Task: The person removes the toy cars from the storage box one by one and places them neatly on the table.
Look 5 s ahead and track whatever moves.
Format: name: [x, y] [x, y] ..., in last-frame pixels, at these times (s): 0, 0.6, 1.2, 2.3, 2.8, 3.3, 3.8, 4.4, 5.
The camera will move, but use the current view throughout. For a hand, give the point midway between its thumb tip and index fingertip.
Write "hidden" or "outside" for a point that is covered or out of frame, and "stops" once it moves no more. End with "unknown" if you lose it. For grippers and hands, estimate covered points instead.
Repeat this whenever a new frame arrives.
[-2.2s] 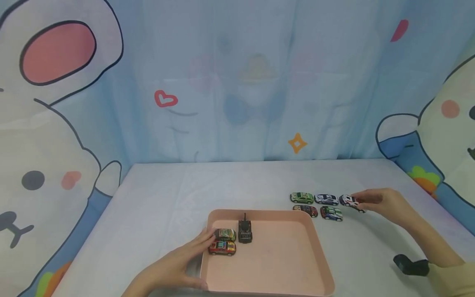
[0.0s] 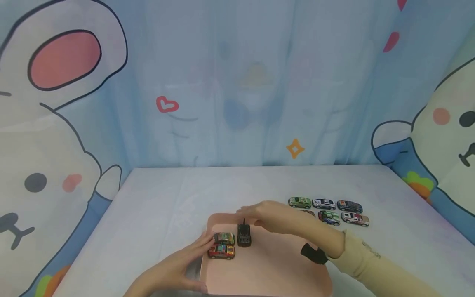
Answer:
dark toy tank: [244, 234] [245, 236] [251, 239] [287, 211] [325, 215] [335, 227] [329, 235] stops
right hand: [259, 218] [258, 229] [265, 236] [301, 209] [337, 211] [346, 225] [340, 232] [340, 232] [306, 214]

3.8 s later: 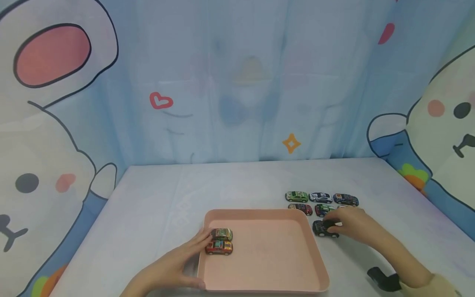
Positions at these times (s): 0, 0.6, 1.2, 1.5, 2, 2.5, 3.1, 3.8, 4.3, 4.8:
green and gray patterned toy car: [221, 234] [221, 234] [221, 234] [221, 234] [221, 234] [220, 233] [221, 232] [226, 226] [247, 215] [285, 208]
right hand: [336, 225] [336, 226] [302, 209] [267, 211] [238, 228] [236, 233] [235, 232] [241, 224] [261, 213] [299, 206]

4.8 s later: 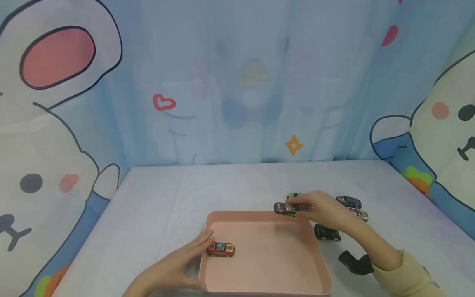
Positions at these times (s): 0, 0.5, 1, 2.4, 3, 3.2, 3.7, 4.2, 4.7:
green and gray patterned toy car: [288, 210] [317, 212] [347, 218] [360, 233] stops
right hand: [302, 208] [329, 212] [358, 218] [373, 232] [372, 231] [369, 226] [325, 214] [270, 213] [242, 230]

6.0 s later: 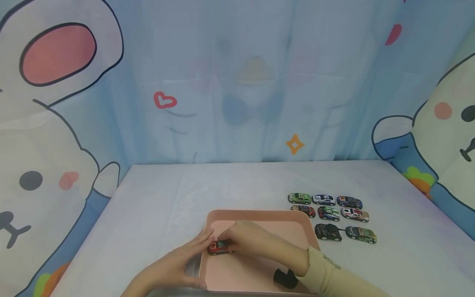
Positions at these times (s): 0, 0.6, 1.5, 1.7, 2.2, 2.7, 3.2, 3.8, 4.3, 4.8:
red and orange toy car: [220, 247] [220, 247] [224, 240] [228, 234] [254, 217] [280, 211] [314, 209] [349, 234] [351, 249] [348, 254]
right hand: [236, 245] [234, 246] [237, 239] [241, 233] [266, 215] [293, 209] [327, 208] [360, 233] [362, 248] [358, 252]

